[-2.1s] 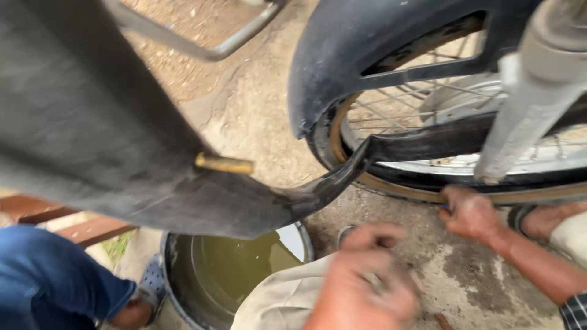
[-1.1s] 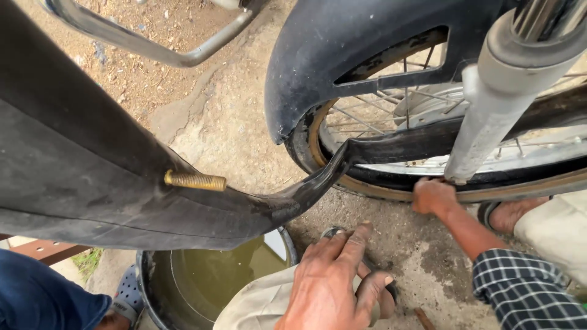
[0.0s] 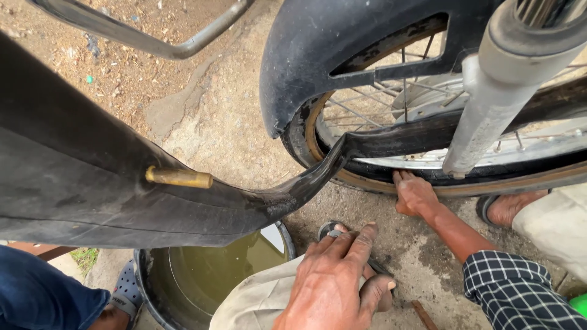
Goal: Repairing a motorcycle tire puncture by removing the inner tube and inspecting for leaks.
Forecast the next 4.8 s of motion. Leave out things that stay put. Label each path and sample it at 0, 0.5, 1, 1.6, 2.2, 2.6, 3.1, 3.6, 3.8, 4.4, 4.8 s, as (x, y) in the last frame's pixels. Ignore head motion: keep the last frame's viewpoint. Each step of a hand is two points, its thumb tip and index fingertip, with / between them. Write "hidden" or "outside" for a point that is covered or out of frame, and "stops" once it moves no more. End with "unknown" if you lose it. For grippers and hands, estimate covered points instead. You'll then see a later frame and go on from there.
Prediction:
left hand: (385, 287)/(364, 227) (384, 296)/(368, 234) (386, 294)/(369, 231) (388, 298)/(371, 231) (388, 297)/(372, 233) (388, 296)/(371, 231) (386, 295)/(371, 227) (238, 285)/(241, 297) (249, 323)/(271, 313) (290, 276)/(311, 254) (316, 263)/(327, 245)
right hand: (403, 197)/(397, 172) (426, 225)/(420, 216) (393, 199)/(404, 176) (394, 203)/(400, 184) (410, 204)/(420, 177) (384, 197)/(390, 175) (425, 202)/(424, 193) (422, 196)/(411, 173) (422, 197)/(412, 173) (412, 187)/(411, 168) (403, 194)/(400, 174)

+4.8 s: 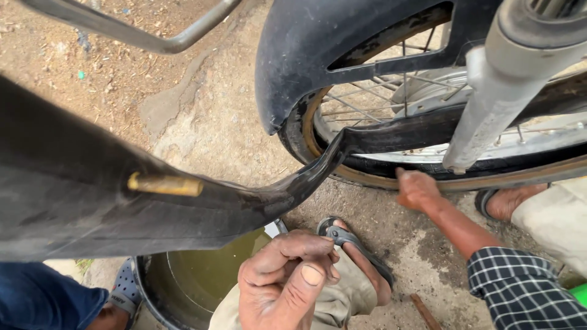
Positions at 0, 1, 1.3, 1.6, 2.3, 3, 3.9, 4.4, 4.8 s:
left hand: (311, 264)/(323, 245) (370, 210)/(355, 207) (373, 170)/(356, 180) (374, 175)/(362, 183) (377, 174)/(365, 179) stops
right hand: (402, 191)/(399, 170) (417, 200)/(411, 179) (418, 200)/(407, 178) (419, 200)/(405, 174) (419, 197)/(399, 172) (418, 198)/(401, 170) stops

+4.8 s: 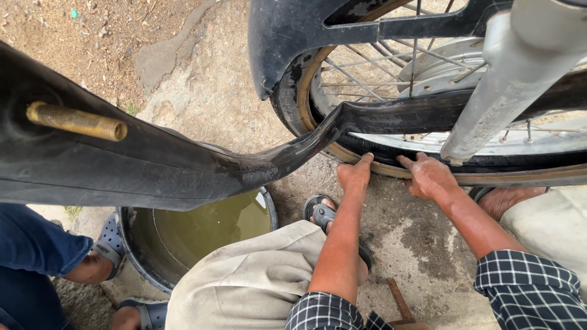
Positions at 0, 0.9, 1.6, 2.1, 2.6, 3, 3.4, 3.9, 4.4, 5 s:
left hand: (372, 155)/(356, 162) (372, 155)/(358, 162) (371, 157)/(359, 162) (372, 155)/(358, 163) (373, 154)/(359, 163) (374, 153)/(358, 161) (344, 133)/(326, 131) (343, 140)/(332, 134) stops
right hand: (411, 185)/(400, 155) (415, 186)/(414, 155) (382, 184)/(382, 149) (419, 237)/(392, 216) (401, 179)/(401, 153) (396, 172)/(396, 147) (420, 214)/(405, 203) (396, 179)/(411, 156) (377, 175)/(383, 143) (380, 178)/(374, 147)

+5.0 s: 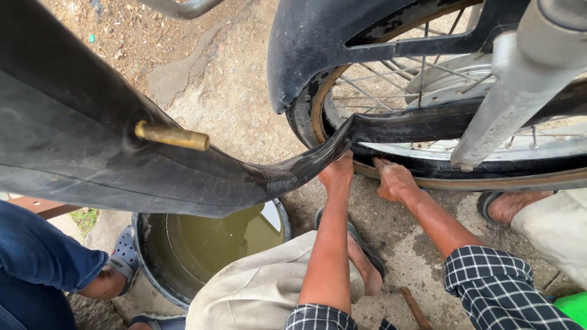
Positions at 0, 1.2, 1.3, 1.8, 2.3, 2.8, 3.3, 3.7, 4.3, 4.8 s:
black motorcycle tire on spoked wheel: (435, 175) (436, 176) (436, 176) (435, 174) (450, 181) (450, 181) (465, 171) (470, 177) (475, 179) (475, 181)
left hand: (347, 149)/(338, 148) (348, 148)/(337, 145) (349, 148)/(336, 146) (348, 144)/(332, 140) (446, 227)/(411, 217) (480, 306)/(435, 260) outside/(335, 319) (395, 192)/(391, 166) (386, 189)/(387, 175) (387, 191)/(390, 174)
right hand: (385, 186)/(377, 156) (392, 188)/(382, 156) (396, 186)/(384, 157) (423, 205)/(427, 218) (450, 191)/(433, 199) (581, 196)/(510, 198) (434, 212)/(438, 173) (439, 192)/(435, 180) stops

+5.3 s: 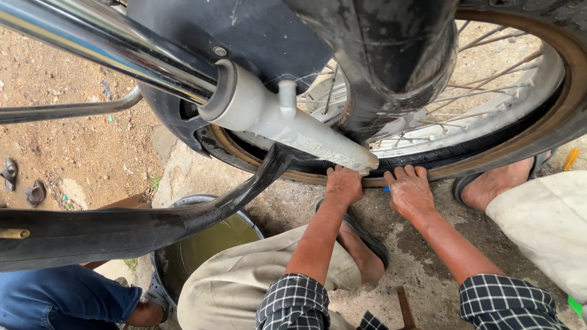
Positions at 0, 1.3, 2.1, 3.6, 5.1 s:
black motorcycle tire on spoked wheel: (431, 167) (446, 161) (521, 129) (533, 125) (531, 121)
left hand: (360, 184)/(353, 179) (378, 192)/(375, 178) (436, 197)/(429, 179) (440, 192)/(429, 176) (436, 190)/(429, 173)
right hand: (397, 187)/(389, 172) (409, 186)/(406, 183) (447, 191)/(455, 193) (448, 186)/(453, 186) (446, 184)/(450, 182)

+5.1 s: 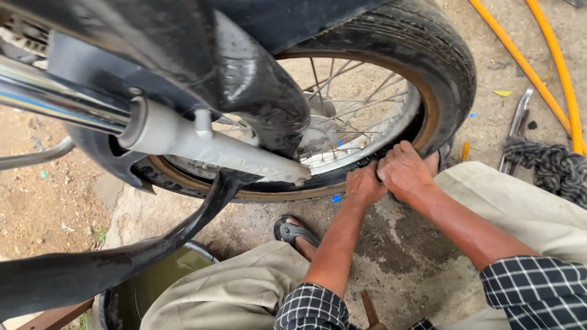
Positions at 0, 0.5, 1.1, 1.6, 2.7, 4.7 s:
black motorcycle tire on spoked wheel: (440, 105) (432, 116) (428, 117) (372, 193) (319, 301) (368, 203)
left hand: (385, 179)/(378, 166) (383, 174)/(378, 163) (395, 187)/(374, 170) (394, 252)/(387, 220) outside/(304, 269) (333, 234)/(342, 204)
right hand: (387, 170)/(391, 168) (387, 186)/(385, 172) (411, 171)/(420, 142) (479, 210)/(482, 142) outside/(448, 299) unknown

